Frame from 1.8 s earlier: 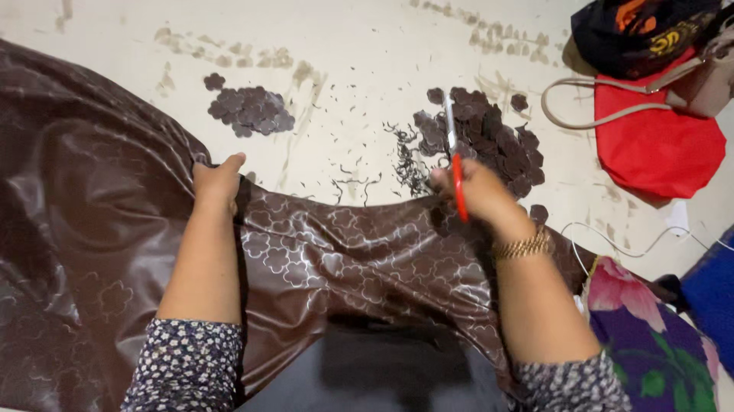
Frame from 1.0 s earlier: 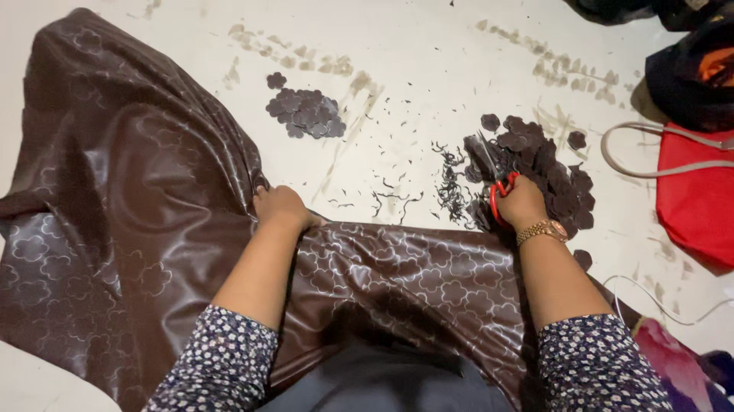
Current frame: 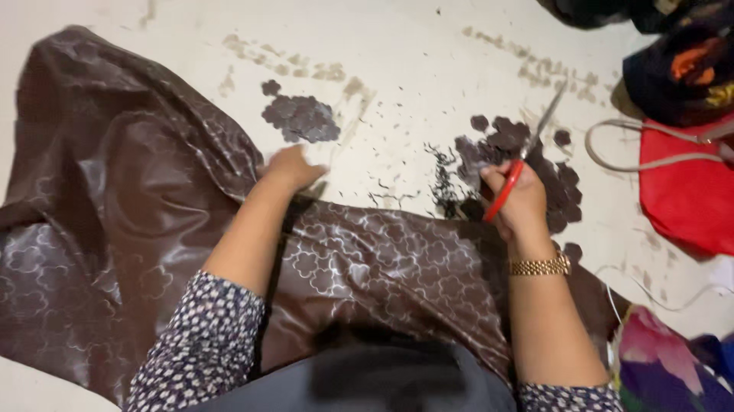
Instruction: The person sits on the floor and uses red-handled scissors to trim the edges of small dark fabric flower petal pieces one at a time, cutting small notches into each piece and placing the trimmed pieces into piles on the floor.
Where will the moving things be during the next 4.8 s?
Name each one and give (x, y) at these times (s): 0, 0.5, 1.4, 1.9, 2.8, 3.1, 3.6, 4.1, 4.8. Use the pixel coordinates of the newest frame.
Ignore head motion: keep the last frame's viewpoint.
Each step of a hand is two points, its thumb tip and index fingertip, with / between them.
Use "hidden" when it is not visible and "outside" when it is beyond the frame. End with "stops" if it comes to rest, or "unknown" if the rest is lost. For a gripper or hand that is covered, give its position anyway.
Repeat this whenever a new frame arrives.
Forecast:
red-handled scissors: (523, 156) (572, 166) (557, 201) (559, 198) (563, 209) (562, 209) (516, 207) (475, 214) (447, 234)
small dark fabric flower piece: (473, 158) (474, 179) (462, 200) (469, 203) (467, 212) (465, 212) (440, 198) (425, 182) (424, 182)
left hand: (331, 170)/(305, 147) (453, 182)/(455, 181) (439, 198)/(455, 169) (436, 195)/(444, 167) (439, 190)/(452, 152) (401, 165)/(426, 193) (432, 201)/(437, 188) (421, 189)/(427, 180) (421, 187)/(415, 190)
right hand: (483, 170)/(497, 169) (510, 185)/(525, 182) (499, 206)/(519, 208) (491, 208)/(516, 210) (490, 221)/(515, 222) (488, 220)/(512, 220) (464, 227)/(477, 218) (447, 239)/(460, 222) (447, 267)/(421, 254)

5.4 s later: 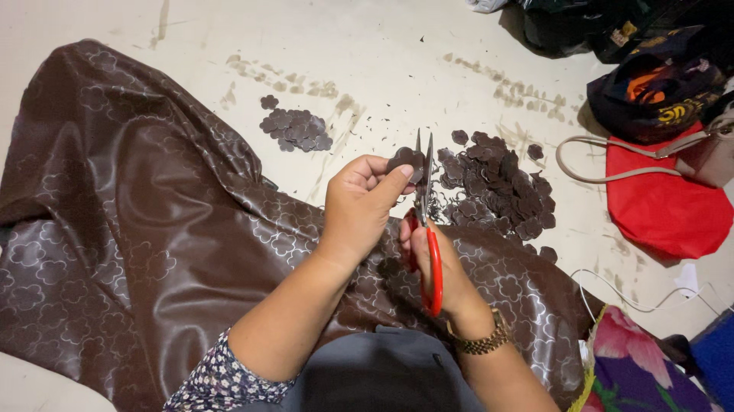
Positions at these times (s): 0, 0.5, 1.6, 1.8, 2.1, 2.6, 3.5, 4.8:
small dark fabric flower piece: (406, 165) (396, 169) (395, 178) (394, 176) (394, 175) (411, 189) (414, 189) (395, 181)
left hand: (407, 171)/(405, 171) (395, 172)/(392, 173) (400, 184)/(396, 181) (401, 184)/(395, 184) (401, 181)/(393, 183) (412, 185)/(409, 193) (413, 182)/(415, 187) (400, 185)/(403, 165)
right hand: (417, 229)/(401, 240) (411, 235)/(398, 244) (414, 246)/(396, 250) (414, 242)/(398, 251) (413, 241)/(401, 250) (432, 243)/(396, 239) (425, 238)/(400, 244) (412, 243)/(400, 247)

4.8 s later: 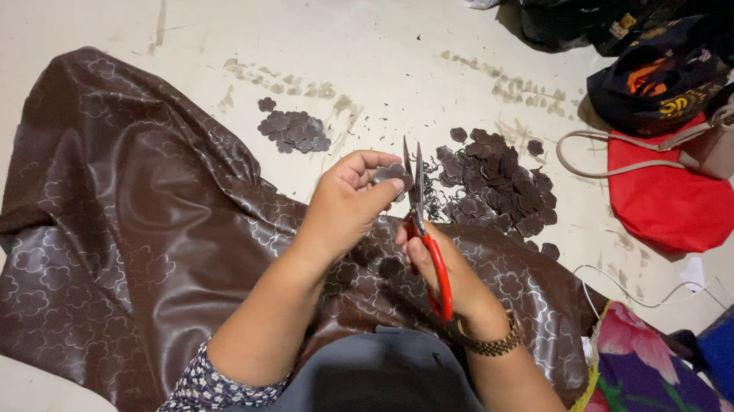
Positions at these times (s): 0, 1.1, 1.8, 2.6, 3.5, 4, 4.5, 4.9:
left hand: (397, 184)/(400, 164) (396, 189)/(385, 154) (395, 187)/(382, 151) (392, 185)/(375, 148) (389, 196)/(376, 158) (388, 193)/(376, 157) (392, 197)/(383, 161) (393, 193)/(388, 186)
right hand: (410, 241)/(399, 246) (411, 246)/(392, 252) (413, 242)/(401, 258) (409, 246)/(400, 258) (409, 253)/(398, 258) (410, 246)/(405, 260) (414, 250)/(402, 259) (415, 253)/(397, 255)

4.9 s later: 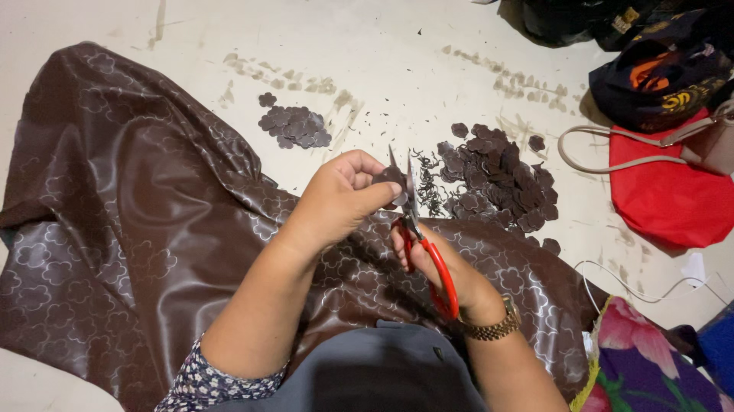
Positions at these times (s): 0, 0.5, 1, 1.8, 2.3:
red-handled scissors: (412, 221) (415, 218) (416, 215) (422, 213) (431, 209)
small dark fabric flower piece: (390, 183) (393, 186) (398, 187) (414, 198) (401, 195)
left hand: (392, 188)/(388, 181) (398, 187)/(392, 184) (402, 190)/(402, 185) (413, 193)/(410, 193) (397, 187)/(394, 181)
right hand: (415, 248)/(397, 250) (421, 242)/(403, 252) (420, 243)/(396, 246) (422, 238)/(402, 242) (420, 224)/(412, 240)

